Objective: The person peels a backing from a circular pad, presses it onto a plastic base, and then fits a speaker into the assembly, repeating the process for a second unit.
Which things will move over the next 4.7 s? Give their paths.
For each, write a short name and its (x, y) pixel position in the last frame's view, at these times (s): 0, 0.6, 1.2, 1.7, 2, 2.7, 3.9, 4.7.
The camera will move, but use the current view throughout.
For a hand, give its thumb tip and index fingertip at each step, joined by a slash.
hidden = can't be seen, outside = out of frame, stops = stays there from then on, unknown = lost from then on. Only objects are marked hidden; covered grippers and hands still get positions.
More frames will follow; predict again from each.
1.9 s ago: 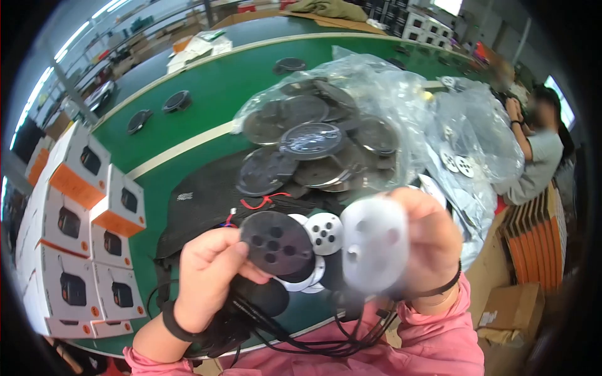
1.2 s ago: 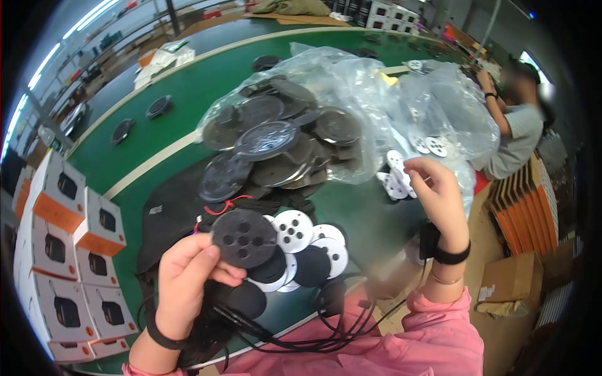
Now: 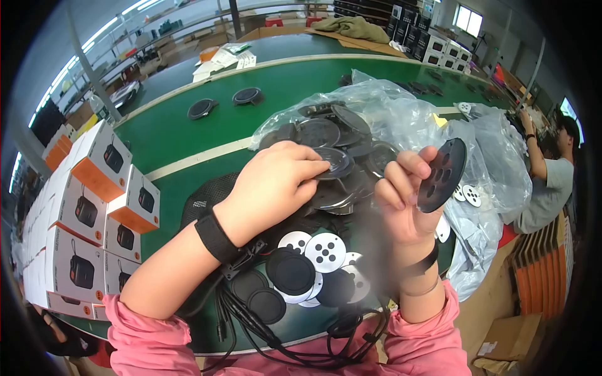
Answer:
black round pad: (441, 175) (318, 243) (264, 247) (253, 249) (256, 257) (251, 262) (255, 265) (260, 250)
smoky translucent plastic base: (329, 163) (265, 244) (253, 227) (256, 233) (255, 234) (255, 245) (258, 259) (261, 243)
left hand: (311, 185)/(325, 167) (223, 251)/(229, 267) (223, 223)/(231, 189) (223, 240)/(235, 213) (213, 256)/(235, 219) (239, 285)/(246, 237) (252, 276)/(250, 251) (255, 253)/(249, 237)
right hand: (444, 172)/(432, 149) (346, 214)/(307, 201) (291, 230)/(268, 219) (291, 269)/(278, 248) (294, 269)/(282, 251) (299, 275)/(286, 267) (302, 272)/(287, 259) (287, 260)/(279, 241)

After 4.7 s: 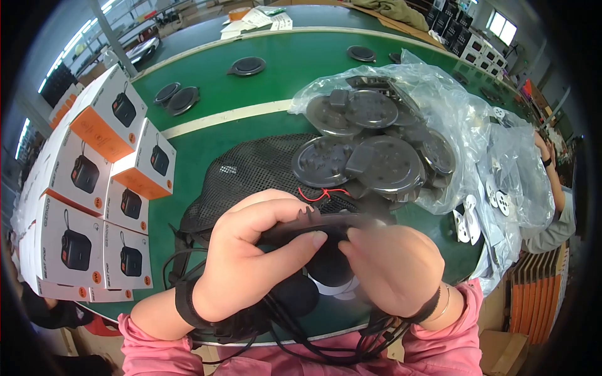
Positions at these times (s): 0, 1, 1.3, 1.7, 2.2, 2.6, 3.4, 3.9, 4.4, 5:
black round pad: (329, 243) (323, 236) (321, 230) (247, 105) (223, 91) (212, 86) (251, 87) stops
smoky translucent plastic base: (325, 230) (322, 233) (321, 228) (246, 110) (213, 128) (212, 89) (251, 89) stops
black round pad: hidden hidden hidden (332, 260) (332, 260) (332, 260) (332, 260) (336, 261) (338, 233) (348, 241)
white perforated backing sheet: hidden hidden hidden hidden hidden hidden hidden hidden (363, 256) (378, 261)
left hand: (315, 243)/(312, 222) (276, 210)/(308, 194) (278, 207)/(308, 188) (214, 108)/(232, 104) (228, 115)/(209, 111) (187, 79)/(191, 88) (321, 241)/(332, 227) (319, 253)/(320, 249) (342, 276)/(344, 265) (346, 283)/(347, 271)
right hand: (352, 253)/(354, 232) (357, 206)/(346, 190) (360, 206)/(336, 197) (365, 217)/(360, 177) (364, 222)/(350, 194) (366, 225)/(350, 197) (387, 184)/(382, 158) (357, 258)/(367, 244) (372, 276)/(374, 263) (375, 279)/(372, 272)

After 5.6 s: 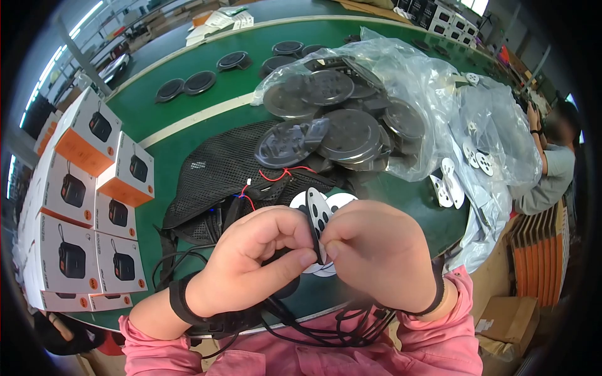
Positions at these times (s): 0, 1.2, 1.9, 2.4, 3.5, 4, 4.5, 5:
black round pad: (311, 226) (325, 259) (326, 220) (332, 313) (417, 180) (354, 236) (353, 221) (318, 210)
white perforated backing sheet: (320, 218) (347, 264) (447, 180) (452, 182) stops
smoky translucent plastic base: (286, 144) (286, 144) (286, 144) (286, 144) (273, 163) (281, 137) (280, 169) (290, 191)
left hand: (306, 258)/(311, 242) (311, 271)/(310, 255) (295, 229)/(295, 217) (294, 283)/(329, 262) (206, 156)/(255, 146) (266, 184)/(267, 142) (215, 157)/(268, 145) (251, 206)/(266, 164)
right hand: (331, 250)/(329, 244) (371, 276)/(375, 267) (458, 189)/(456, 179) (337, 278)/(312, 253) (430, 147)/(405, 112) (362, 191)/(344, 163) (347, 193)/(327, 175) (334, 212)/(324, 189)

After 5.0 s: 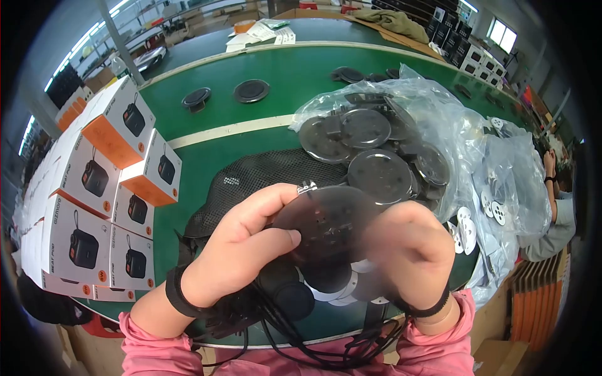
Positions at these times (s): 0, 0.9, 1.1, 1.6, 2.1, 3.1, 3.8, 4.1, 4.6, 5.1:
black round pad: (353, 249) (325, 272) (324, 272) (327, 271) (332, 267) (321, 240) (256, 114) (241, 102) (311, 82) (311, 82)
smoky translucent plastic base: (326, 226) (317, 263) (316, 263) (316, 267) (321, 263) (320, 234) (253, 117) (240, 106) (310, 85) (310, 85)
black round pad: (326, 275) (326, 275) (326, 275) (326, 275) (326, 275) (326, 275) (326, 275) (326, 275) (326, 275) (331, 246)
left hand: (296, 240)/(315, 201) (304, 305)/(316, 251) (310, 300)/(319, 254) (312, 293)/(317, 261) (316, 285)/(314, 255) (286, 207)/(314, 206) (225, 97)/(236, 100) (211, 98)/(212, 101) (312, 257)/(320, 236) (317, 276)/(318, 255)
right hand: (370, 254)/(368, 235) (364, 282)/(374, 278) (366, 282)/(376, 278) (367, 284)/(375, 277) (367, 277)/(372, 269) (352, 241)/(358, 224) (371, 223)/(374, 204) (380, 210)/(376, 197) (384, 216)/(377, 200) (374, 217)/(366, 203)

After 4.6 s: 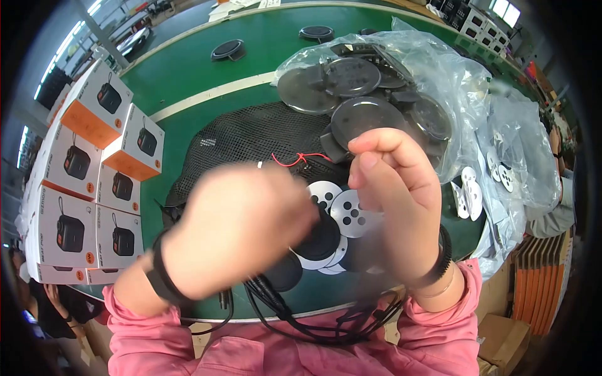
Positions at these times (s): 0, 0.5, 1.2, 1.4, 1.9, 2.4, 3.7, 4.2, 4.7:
black round pad: (316, 230) (309, 205) (320, 158) (317, 160) (323, 158) (334, 174) (349, 211) (344, 266) (505, 273)
white perforated backing sheet: hidden hidden hidden hidden hidden (328, 194) (474, 182) stops
left hand: (290, 218)/(297, 194) (300, 241)/(300, 217) (304, 208)/(313, 166) (304, 212)/(311, 171) (306, 209)/(313, 169) (307, 217)/(322, 182) (294, 200)/(312, 196) (289, 231)/(315, 245) (354, 167)/(365, 112)
right hand: (368, 165)/(357, 145) (357, 167)/(346, 150) (333, 190)/(327, 178) (332, 194)/(327, 185) (329, 194)/(327, 184) (335, 203)/(336, 197) (465, 211)/(463, 194) (393, 295)/(384, 289) (533, 273)/(539, 240)

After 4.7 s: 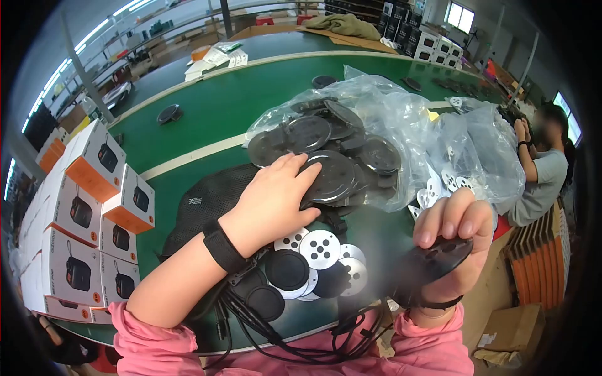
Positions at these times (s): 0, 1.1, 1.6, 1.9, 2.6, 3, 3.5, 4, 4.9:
black round pad: (435, 263) (290, 248) (259, 234) (256, 238) (245, 254) (247, 254) (250, 254) (255, 239) (230, 164)
smoky translucent plastic base: (327, 176) (271, 222) (254, 218) (258, 222) (242, 248) (247, 251) (248, 253) (253, 232) (230, 169)
left hand: (313, 209)/(316, 165) (247, 243)/(249, 199) (235, 243)/(246, 207) (229, 246)/(244, 204) (242, 272)/(246, 240) (245, 274)/(249, 241) (250, 268)/(247, 244) (254, 244)/(247, 235) (194, 158)/(212, 155)
right hand: (460, 256)/(464, 230) (338, 232)/(324, 194) (292, 230)/(286, 205) (295, 244)/(289, 222) (300, 267)/(288, 256) (302, 270)/(289, 259) (299, 266)/(287, 255) (287, 253)/(278, 240) (307, 206)/(312, 179)

